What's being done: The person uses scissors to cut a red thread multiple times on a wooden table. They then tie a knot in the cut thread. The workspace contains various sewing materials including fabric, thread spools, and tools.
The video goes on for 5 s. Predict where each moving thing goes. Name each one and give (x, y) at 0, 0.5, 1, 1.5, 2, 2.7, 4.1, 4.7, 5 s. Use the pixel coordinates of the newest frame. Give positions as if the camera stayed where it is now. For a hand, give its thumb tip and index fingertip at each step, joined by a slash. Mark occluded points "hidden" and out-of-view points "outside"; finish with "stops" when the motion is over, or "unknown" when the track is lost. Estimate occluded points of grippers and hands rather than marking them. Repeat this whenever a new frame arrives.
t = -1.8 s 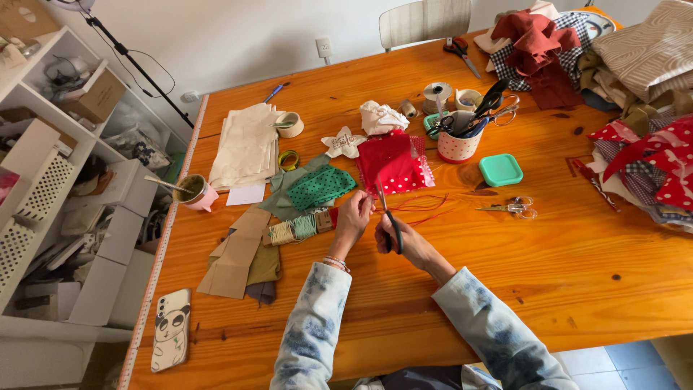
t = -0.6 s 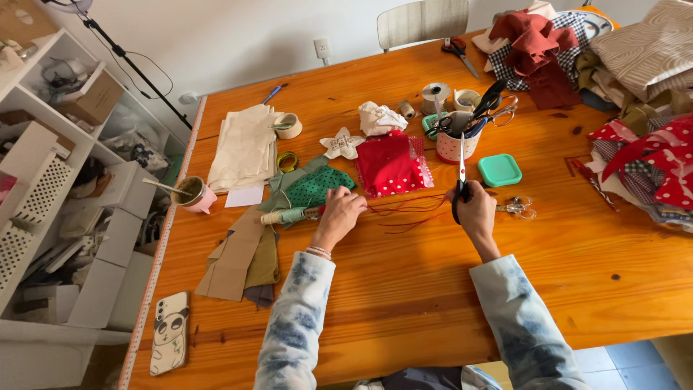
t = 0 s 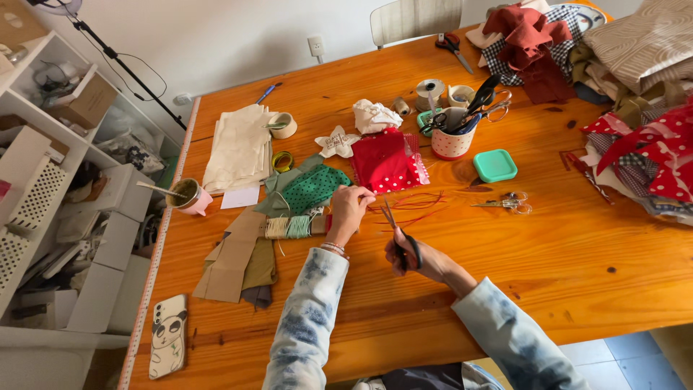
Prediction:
large scissors with black and orange handles: (398, 236) (382, 220) (385, 224) (390, 199) (387, 196) (356, 217) (446, 178) (400, 255) (379, 228)
red thread: (409, 203) (404, 203) (405, 203) (378, 207) (378, 213) (361, 213) (405, 198) (403, 204) (401, 203)
left hand: (375, 199)/(374, 200) (365, 201)/(363, 193) (371, 199)/(358, 193) (374, 207)/(365, 197) (376, 225)/(374, 205) (350, 228)/(342, 205) (367, 206)/(367, 207) (369, 207)/(363, 196) (367, 206)/(358, 197)
right hand: (395, 227)/(387, 251) (377, 214)/(372, 239) (378, 221)/(380, 242) (378, 216)/(382, 209) (381, 215)/(389, 202) (367, 230)/(369, 217) (439, 190)/(455, 181) (394, 243)/(389, 271) (372, 216)/(369, 250)

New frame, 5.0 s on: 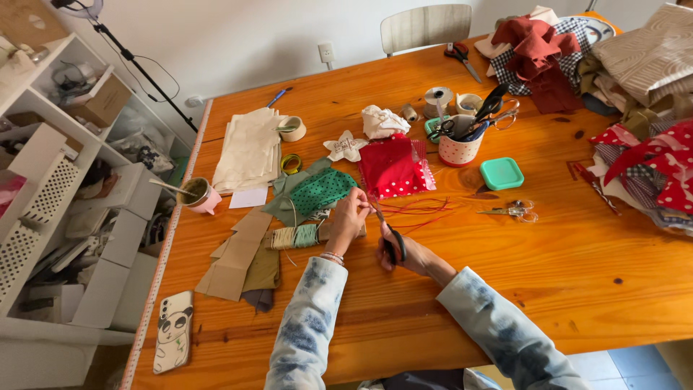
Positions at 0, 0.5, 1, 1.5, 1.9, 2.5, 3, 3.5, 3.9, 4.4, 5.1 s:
large scissors with black and orange handles: (387, 232) (389, 232) (378, 200) (396, 205) (444, 175) (491, 171) (488, 167) (475, 193) (400, 237) (392, 230) (397, 232)
red thread: (409, 208) (409, 209) (363, 199) (377, 220) (391, 209) (413, 204) (424, 196) (415, 204) stops
left hand: (375, 210)/(367, 201) (375, 209)/(365, 201) (368, 205)/(358, 196) (345, 246)/(347, 211) (333, 257)/(341, 220) (336, 254)/(344, 219) (399, 225)/(398, 208) (377, 202)/(377, 203) stops
right hand: (380, 220)/(377, 254) (378, 232)/(384, 257) (361, 219)/(371, 207) (376, 228)/(385, 213) (416, 193)/(428, 183) (461, 184)/(476, 181) (456, 170)/(471, 168) (448, 196)/(456, 199) (402, 226)/(385, 251) (388, 222)/(382, 241) (391, 228)/(391, 245)

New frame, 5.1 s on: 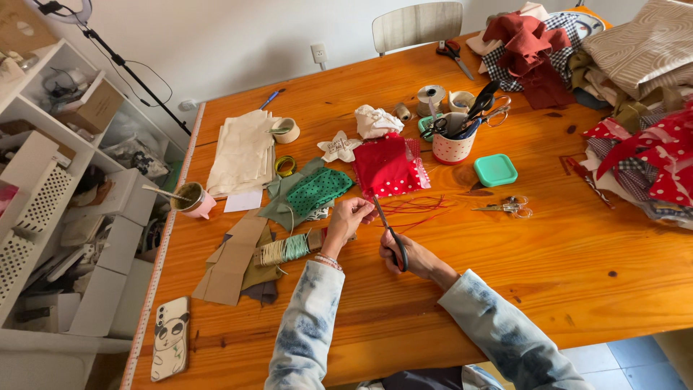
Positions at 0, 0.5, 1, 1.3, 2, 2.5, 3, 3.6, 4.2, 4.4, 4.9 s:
large scissors with black and orange handles: (391, 234) (392, 196) (382, 196) (405, 192) (455, 184) (447, 213) (377, 236) (384, 239) (373, 206) (391, 197) (441, 189)
cardboard card wound with colored threads: (299, 246) (299, 246) (299, 246) (299, 246) (307, 224) (312, 217) (312, 217) (312, 217) (312, 217) (313, 213) (335, 224)
red thread: (409, 206) (379, 211) (375, 208) (377, 216) (379, 212) (399, 212) (399, 212) (403, 210) (364, 222) (362, 219) (382, 212)
left hand: (374, 205)/(375, 206) (379, 213)/(376, 209) (374, 205)/(371, 207) (368, 221)/(367, 220) (322, 225)/(323, 222) (361, 216)/(360, 213) (363, 217)/(360, 216) (364, 217)/(364, 217) (360, 224)/(360, 226) (337, 226)/(336, 224) (326, 222)/(325, 222)
right hand: (384, 230)/(385, 247) (382, 213)/(391, 206) (373, 212)/(383, 202) (387, 212)/(394, 198) (428, 198)/(437, 189) (429, 211)/(431, 222) (370, 226)/(368, 252) (371, 239)/(377, 254) (368, 224)/(374, 215) (383, 212)/(389, 206) (434, 202)/(438, 199)

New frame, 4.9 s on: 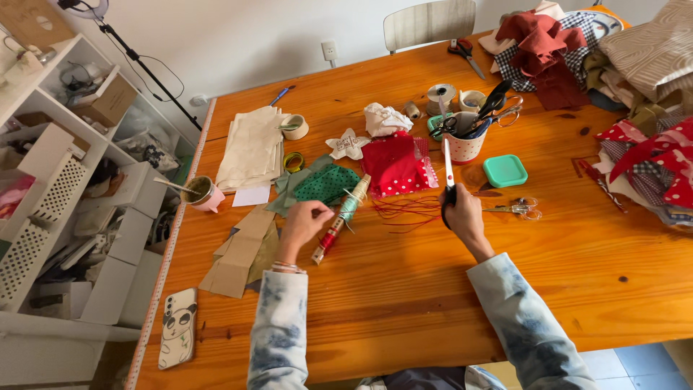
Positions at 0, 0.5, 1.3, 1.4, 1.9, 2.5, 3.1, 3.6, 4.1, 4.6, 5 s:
large scissors with black and orange handles: (449, 186) (460, 185) (397, 254) (388, 243) (386, 233) (463, 214) (491, 200) (491, 211) stops
cardboard card wound with colored threads: (342, 219) (353, 223) (323, 227) stops
red thread: (390, 208) (415, 212) (407, 213) (409, 211) (412, 208) (416, 210) (430, 208) (430, 205) (419, 200) (414, 191) (417, 196)
left hand: (334, 216)/(333, 216) (382, 225)/(381, 225) (365, 214)/(364, 214) (366, 214)/(365, 214) (368, 212)/(365, 213) (365, 210)/(361, 206) (413, 206)/(409, 205) (414, 199)/(413, 195) (414, 200)/(409, 197) (412, 194)/(411, 192) (418, 194)/(424, 200)
right hand: (442, 200)/(445, 197) (454, 200)/(461, 196) (396, 239)/(388, 265) (387, 231)/(378, 259) (379, 220)/(378, 243) (454, 234)/(466, 216) (492, 214)/(492, 209) (469, 206)/(470, 201) (421, 196)/(420, 195) (416, 194)/(414, 187) (418, 186)/(419, 183)

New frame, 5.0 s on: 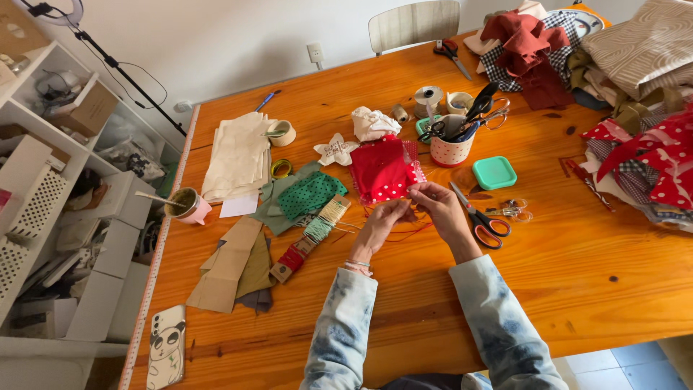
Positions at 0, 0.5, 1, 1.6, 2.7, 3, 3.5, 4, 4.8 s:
left hand: (410, 200)/(416, 206) (406, 203)/(407, 208) (398, 192)/(404, 189) (412, 203)/(414, 201) (410, 194)/(409, 191) (408, 194)/(407, 186) (411, 203)/(412, 202) stops
right hand: (410, 192)/(410, 189) (418, 204)/(418, 201) (426, 194)/(425, 192) (411, 206)/(411, 206) (407, 206)/(408, 207) (410, 207)/(410, 209) (412, 211)/(412, 210) (413, 203)/(413, 198) (411, 205)/(411, 202)

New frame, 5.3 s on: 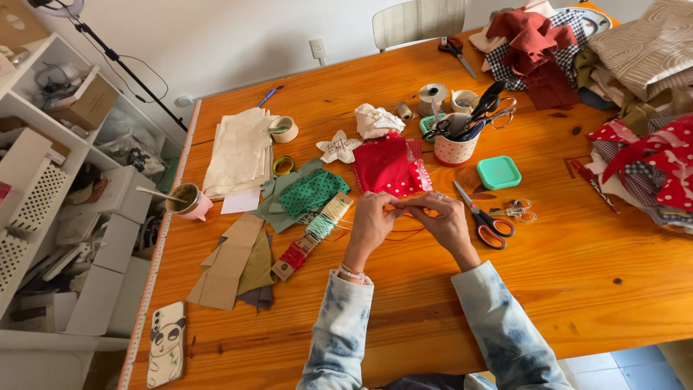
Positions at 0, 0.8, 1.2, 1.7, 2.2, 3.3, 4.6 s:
red thread: (397, 205) (399, 216) (398, 215) (398, 209) (409, 199) stops
left hand: (405, 213)/(405, 207) (399, 218)/(403, 215) (403, 222)/(402, 214) (404, 215)/(399, 208) (407, 204)/(407, 196) (410, 196)/(415, 191) (404, 192)/(405, 182)
right hand: (407, 207)/(404, 204) (406, 212)/(402, 215) (403, 214)/(403, 215) (404, 210)/(404, 210) (410, 198)/(410, 200) stops

